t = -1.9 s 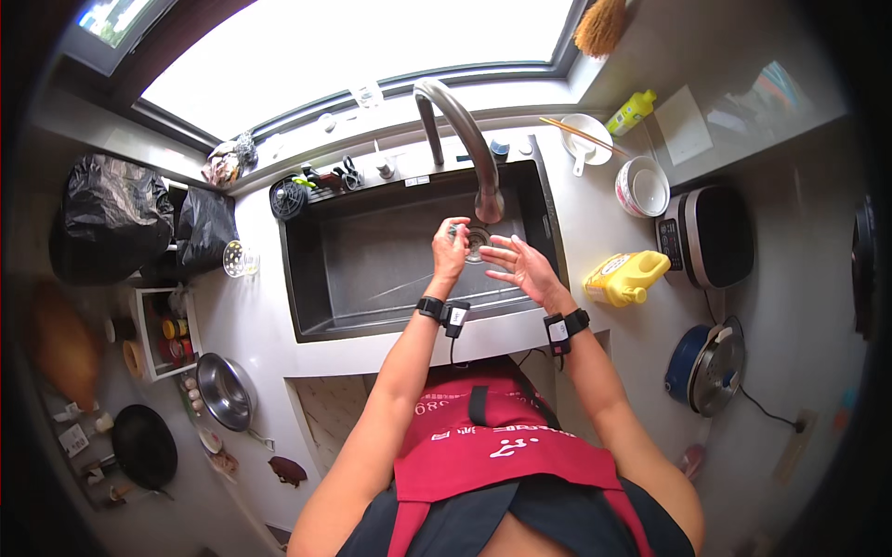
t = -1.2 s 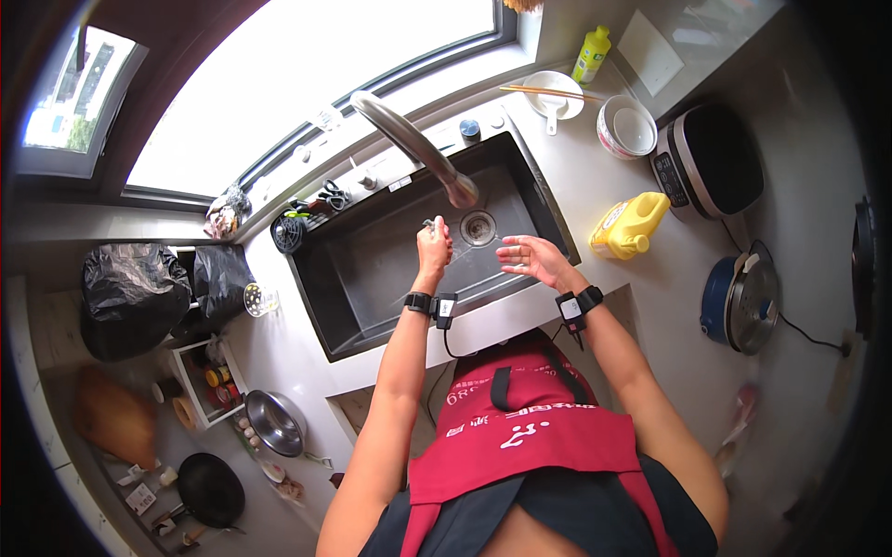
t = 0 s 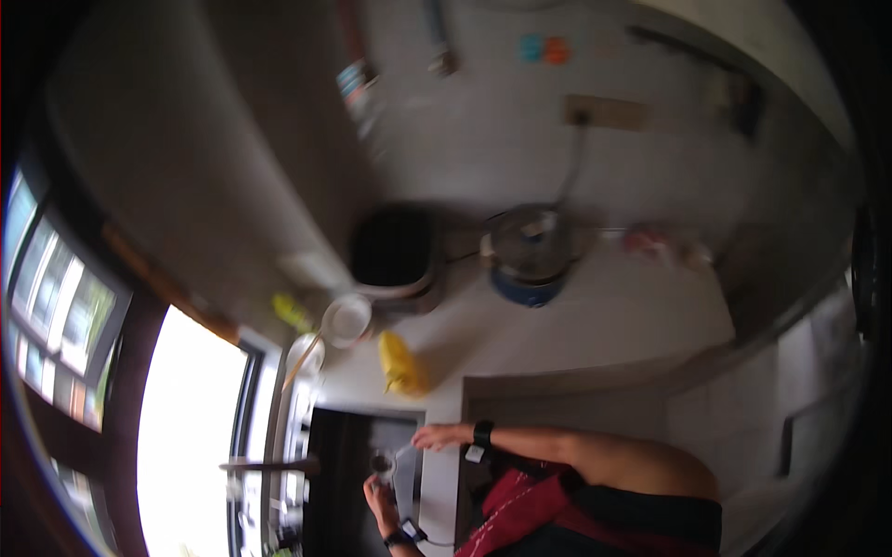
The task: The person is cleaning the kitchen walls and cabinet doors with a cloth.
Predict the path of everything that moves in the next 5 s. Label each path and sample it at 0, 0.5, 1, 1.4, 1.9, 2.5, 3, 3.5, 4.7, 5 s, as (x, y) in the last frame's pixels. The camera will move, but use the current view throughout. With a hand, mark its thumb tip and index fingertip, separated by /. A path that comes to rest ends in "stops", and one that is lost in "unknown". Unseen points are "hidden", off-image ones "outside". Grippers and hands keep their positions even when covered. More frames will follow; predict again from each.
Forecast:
gray-white patterned rag: (381, 482) (519, 411) (671, 415) (699, 417) (718, 397) (755, 411) (774, 406) (727, 366) (533, 550) outside
left hand: (383, 485)/(377, 476) (541, 430)/(544, 405) (698, 428)/(698, 413) (727, 421)/(722, 415) (747, 391)/(745, 383) (784, 396)/(784, 392) (804, 388)/(800, 388) (759, 357)/(754, 355) outside outside
right hand: (417, 444)/(412, 443) (556, 431)/(538, 421) (704, 426)/(700, 418) (739, 420)/(735, 416) (753, 403)/(749, 398) (787, 409)/(784, 405) (797, 411)/(794, 405) (787, 403)/(781, 400) (607, 409)/(597, 414) (539, 478)/(531, 483)

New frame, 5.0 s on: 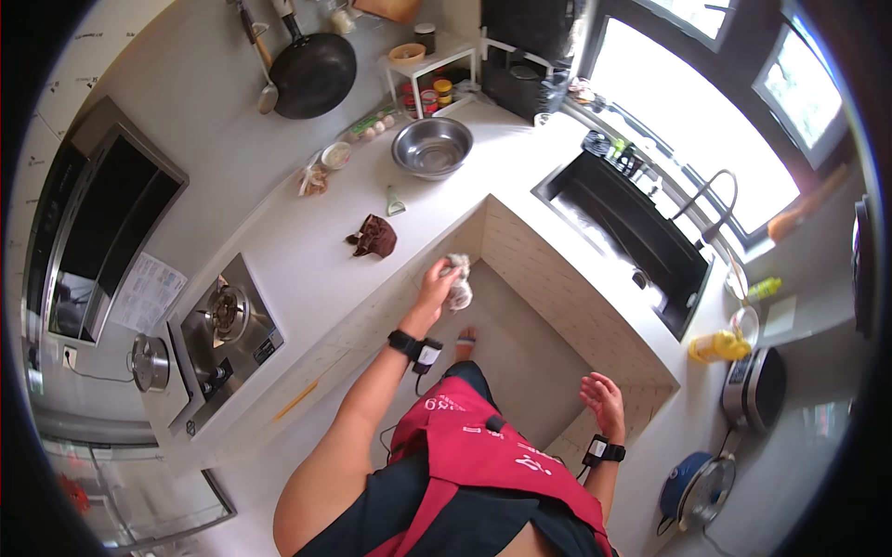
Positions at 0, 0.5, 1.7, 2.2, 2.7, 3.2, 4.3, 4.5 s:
gray-white patterned rag: (459, 283) (515, 155) stops
dark brown cloth: (374, 237) (374, 237) (378, 238) (371, 247) (527, 203) (657, 283) (649, 266) (650, 265)
left hand: (459, 269)/(460, 263) (459, 180)/(449, 160) (372, 244)/(366, 238) (345, 247)/(363, 240) (529, 201)/(532, 197) (658, 248)/(659, 254) (628, 220)/(628, 224) (631, 221)/(630, 226)
right hand: (599, 382)/(593, 374) (577, 298)/(572, 296) (520, 227)/(514, 233) (473, 240)/(467, 246) (598, 286)/(591, 280) (666, 282)/(658, 274) (659, 268)/(658, 270) (662, 266)/(659, 269)

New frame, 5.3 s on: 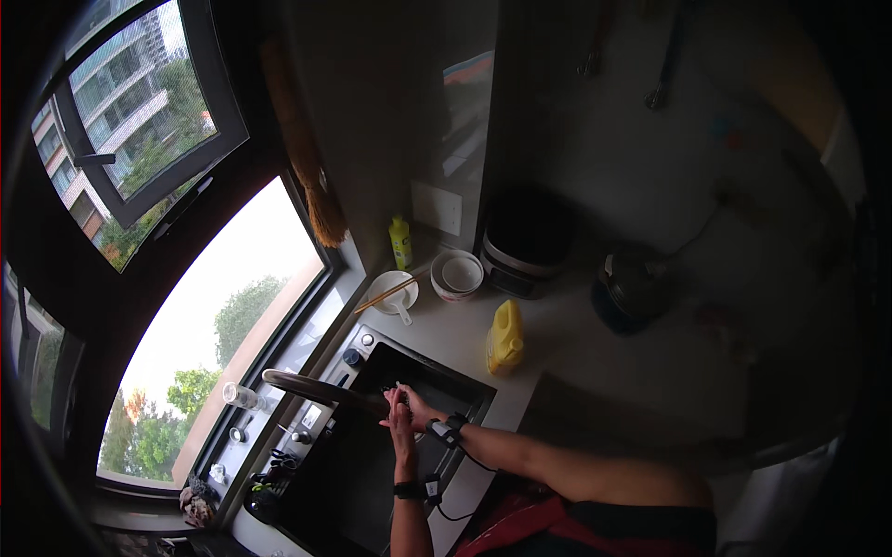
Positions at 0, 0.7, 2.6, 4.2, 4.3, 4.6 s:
dark brown cloth: (401, 401) (396, 422) (415, 421) hidden hidden hidden
left hand: (406, 401)/(394, 391) (344, 430)/(345, 423) (422, 419)/(412, 411) (395, 399)/(403, 409) (393, 399)/(403, 409) (391, 405)/(378, 399)
right hand: (398, 383)/(383, 390) (386, 404)/(386, 421) (413, 393)/(398, 416) (405, 410)/(385, 412) (404, 411)/(385, 412) (401, 418)/(385, 417)

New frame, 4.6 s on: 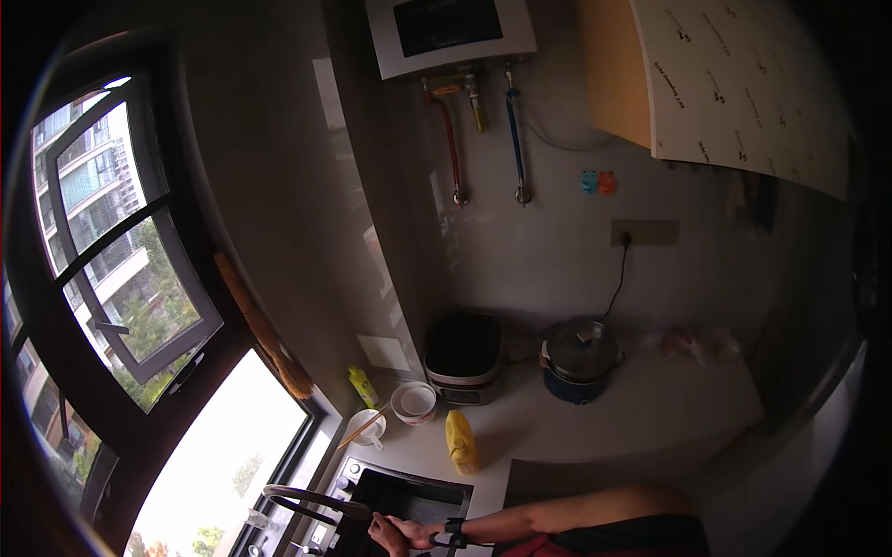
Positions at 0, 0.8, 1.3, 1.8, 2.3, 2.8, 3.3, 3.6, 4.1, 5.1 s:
dark brown cloth: hidden (406, 548) (501, 529) (697, 514) (778, 498) (811, 445) (824, 426) hidden hidden hidden
left hand: (388, 515)/(377, 512) (392, 530)/(393, 530) (484, 523)/(489, 528) (704, 504)/(703, 500) (785, 486)/(780, 492) (817, 430)/(815, 435) (829, 408)/(826, 418) unknown
right hand: (391, 520)/(379, 522) (407, 547)/(399, 535) (516, 522)/(512, 512) (711, 497)/(703, 494) (789, 491)/(790, 484) unknown

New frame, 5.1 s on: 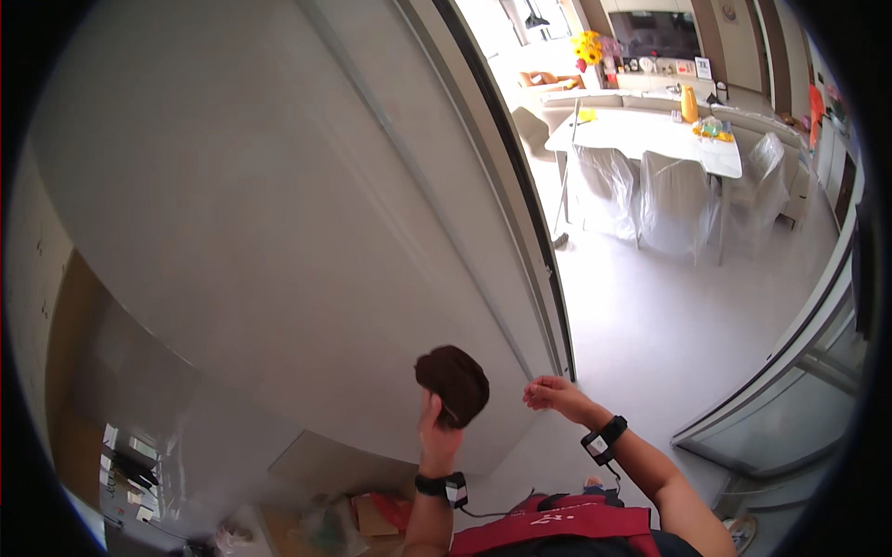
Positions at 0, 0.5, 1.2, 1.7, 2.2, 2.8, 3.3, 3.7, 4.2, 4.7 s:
dark brown cloth: (453, 383) (478, 263) (410, 136) (305, 1) outside outside (402, 136) (455, 226) (422, 51) outside
left hand: (438, 397)/(437, 369) (499, 281)/(494, 271) (439, 153)/(423, 149) (321, 16)/(300, 9) outside outside (436, 156)/(417, 155) (469, 249)/(458, 245) (439, 79)/(425, 59) outside
right hand: (533, 386)/(527, 392) (562, 349)/(556, 354) (579, 282)/(575, 288) (561, 244)/(558, 251) (532, 211)/(530, 184) (519, 214)/(522, 182) (518, 196)/(507, 181) (523, 196)/(514, 180) (518, 198)/(510, 181) (517, 201)/(509, 188)

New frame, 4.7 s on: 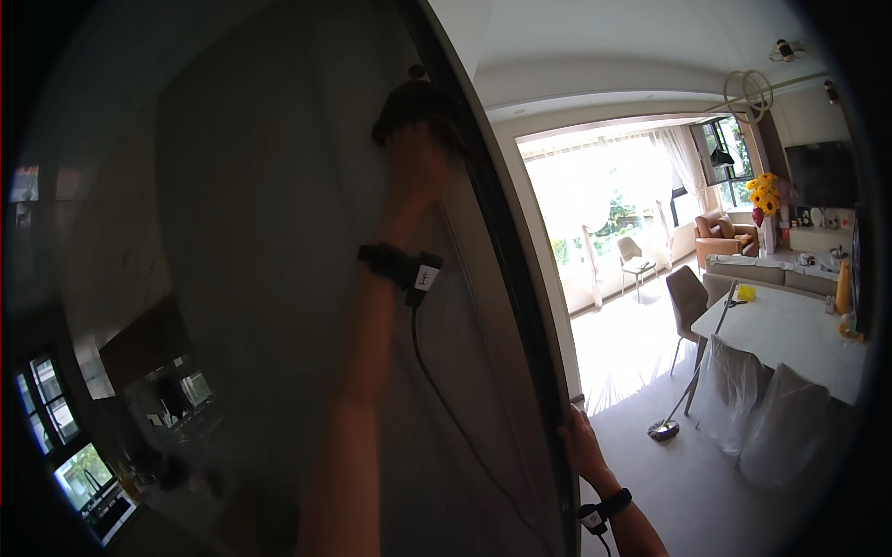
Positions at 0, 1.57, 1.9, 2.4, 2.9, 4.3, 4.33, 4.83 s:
dark brown cloth: (421, 116) hidden (522, 453) (539, 541) (481, 389) (438, 270) (442, 276) (557, 359)
left hand: (444, 135)/(432, 122) (463, 245)/(456, 226) (519, 477)/(516, 469) (535, 556)/(542, 553) (480, 411)/(475, 406) (451, 299)/(443, 276) (449, 298)/(441, 274) (546, 389)/(561, 370)

